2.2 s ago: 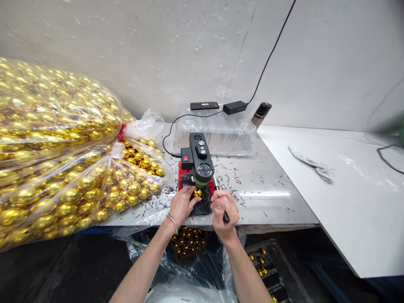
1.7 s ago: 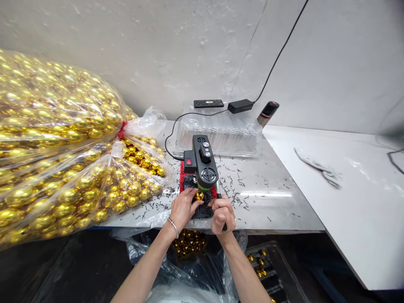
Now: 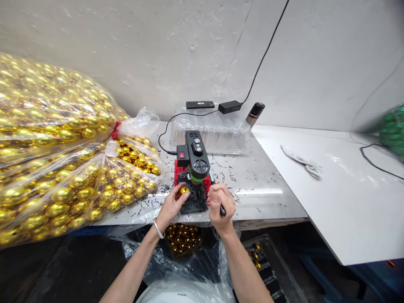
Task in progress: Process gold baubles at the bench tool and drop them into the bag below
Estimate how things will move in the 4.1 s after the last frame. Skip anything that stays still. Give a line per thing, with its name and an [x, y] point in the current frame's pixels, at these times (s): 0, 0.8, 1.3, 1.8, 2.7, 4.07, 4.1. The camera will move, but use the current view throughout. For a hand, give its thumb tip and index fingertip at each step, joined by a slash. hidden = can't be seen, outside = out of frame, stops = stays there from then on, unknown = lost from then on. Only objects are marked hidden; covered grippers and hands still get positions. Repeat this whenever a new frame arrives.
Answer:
black press lever handle: [221, 206] [215, 209] [212, 208] [223, 204] [220, 205] stops
gold bauble: [185, 192] [194, 192] [193, 191] [194, 235] hidden hidden hidden
left hand: [189, 192]/[187, 184] [196, 195]/[193, 187] [196, 195]/[193, 187] [197, 242]/[196, 225] [157, 168]/[159, 162] [191, 192]/[189, 184] [191, 192]/[189, 184]
right hand: [214, 194]/[208, 205] [212, 203]/[206, 209] [210, 205]/[204, 210] [216, 191]/[211, 204] [214, 194]/[210, 206] stops

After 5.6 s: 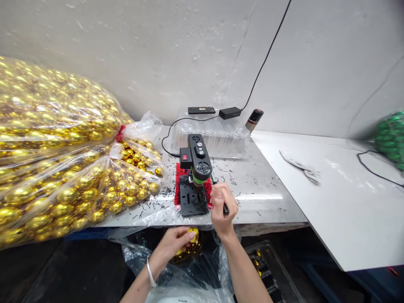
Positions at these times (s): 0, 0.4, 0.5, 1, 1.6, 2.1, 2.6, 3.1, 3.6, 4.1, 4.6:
black press lever handle: [223, 205] [223, 207] [223, 207] [223, 207] [216, 211] [227, 203] [222, 207] stops
gold bauble: [181, 250] [182, 243] [182, 220] [192, 193] [195, 194] [193, 196] hidden hidden hidden hidden hidden
gold bauble: [158, 172] [158, 172] [158, 172] [158, 172] [158, 172] [158, 172] [158, 172] [158, 172] [157, 172] [156, 172] [171, 195]
gold bauble: hidden hidden hidden hidden hidden hidden hidden hidden hidden [152, 185] [164, 210]
left hand: [197, 230]/[195, 235] [188, 245]/[187, 233] [186, 222]/[186, 213] [195, 196]/[191, 187] [198, 198]/[195, 190] [197, 200]/[194, 191] [169, 196]/[173, 191] [165, 166]/[162, 164] [162, 173]/[162, 172] [158, 173]/[157, 165] [171, 193]/[170, 187]
right hand: [219, 191]/[215, 204] [218, 194]/[213, 208] [217, 195]/[212, 208] [216, 196]/[212, 207] [214, 207]/[207, 210] [219, 192]/[214, 204] [216, 195]/[213, 209] stops

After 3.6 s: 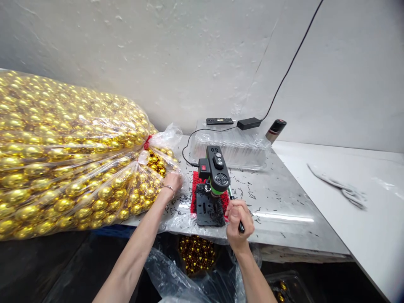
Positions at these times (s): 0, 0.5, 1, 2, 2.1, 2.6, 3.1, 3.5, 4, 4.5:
black press lever handle: [239, 221] [240, 223] [240, 223] [238, 224] [237, 225] [231, 225] [244, 218] [241, 221] stops
gold bauble: [176, 179] [176, 179] [189, 203] [211, 204] [211, 205] [211, 204] [208, 230] hidden hidden hidden
gold bauble: hidden [171, 191] [181, 216] hidden hidden hidden hidden [196, 270] [205, 204] [210, 202]
left hand: [179, 180]/[180, 179] [178, 180]/[177, 172] [188, 201]/[188, 195] [214, 208]/[212, 200] [214, 208]/[212, 201] [214, 208]/[212, 202] [215, 233]/[212, 227] [203, 267]/[203, 256] [210, 206]/[206, 199] [212, 206]/[211, 197]
right hand: [234, 210]/[228, 219] [234, 209]/[228, 220] [234, 210]/[228, 222] [233, 214]/[228, 222] [232, 216]/[227, 223] [229, 221]/[222, 223] [238, 203]/[233, 216] [236, 207]/[230, 219] [235, 209]/[229, 220] [234, 210]/[229, 220]

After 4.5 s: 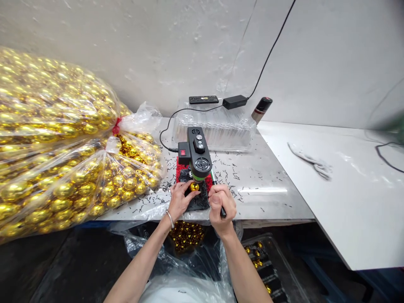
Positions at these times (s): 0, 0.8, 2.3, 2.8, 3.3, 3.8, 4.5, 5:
gold bauble: [194, 187] [191, 185] [195, 189] [190, 238] hidden hidden hidden hidden
gold bauble: hidden hidden hidden hidden hidden hidden [184, 187] [195, 190]
left hand: [197, 190]/[196, 182] [191, 187]/[192, 181] [197, 192]/[196, 183] [174, 208]/[179, 199] [163, 164]/[160, 164] unknown

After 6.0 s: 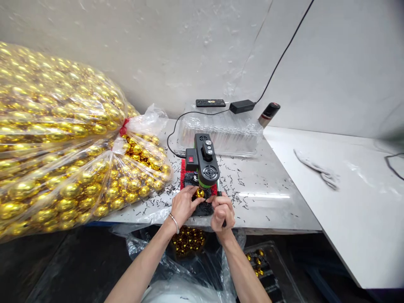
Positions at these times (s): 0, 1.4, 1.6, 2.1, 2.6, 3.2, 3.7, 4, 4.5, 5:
black press lever handle: [223, 216] [231, 216] [230, 217] [230, 217] [230, 217] [223, 217] [218, 215] [234, 214] [230, 215] [228, 216]
gold bauble: hidden [190, 195] [190, 192] [190, 190] [196, 193] [199, 194] [199, 194] [197, 195] hidden hidden
left hand: [204, 197]/[202, 191] [194, 194]/[192, 186] [194, 193]/[192, 186] [194, 192]/[192, 191] [199, 196]/[195, 187] [202, 198]/[200, 189] [202, 198]/[200, 189] [201, 200]/[199, 190] [171, 193]/[172, 186] [168, 172]/[167, 171]
right hand: [219, 211]/[212, 215] [224, 202]/[218, 214] [223, 202]/[217, 213] [222, 204]/[217, 214] [222, 204]/[217, 214] [220, 209]/[214, 215] [217, 211]/[210, 216] [227, 200]/[219, 211] [224, 202]/[216, 212] [223, 203]/[215, 214]

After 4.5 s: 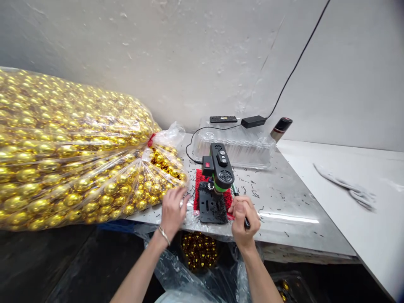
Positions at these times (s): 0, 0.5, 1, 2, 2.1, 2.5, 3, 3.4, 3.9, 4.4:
gold bauble: hidden hidden [179, 172] [213, 201] [214, 201] [214, 202] [213, 202] hidden hidden hidden
gold bauble: hidden hidden hidden hidden hidden hidden hidden [197, 265] [201, 209] [209, 201]
left hand: [188, 197]/[189, 191] [185, 179]/[184, 178] [184, 173]/[184, 172] [215, 203]/[213, 196] [216, 203]/[214, 196] [216, 204]/[214, 197] [216, 205]/[213, 198] [208, 243]/[208, 253] [202, 205]/[203, 202] [213, 203]/[210, 195]
right hand: [239, 206]/[231, 215] [238, 207]/[230, 217] [237, 208]/[231, 218] [236, 208]/[231, 217] [237, 209]/[231, 218] [235, 217]/[228, 221] [241, 206]/[234, 215] [240, 204]/[233, 215] [238, 206]/[232, 216] [237, 207]/[231, 216]

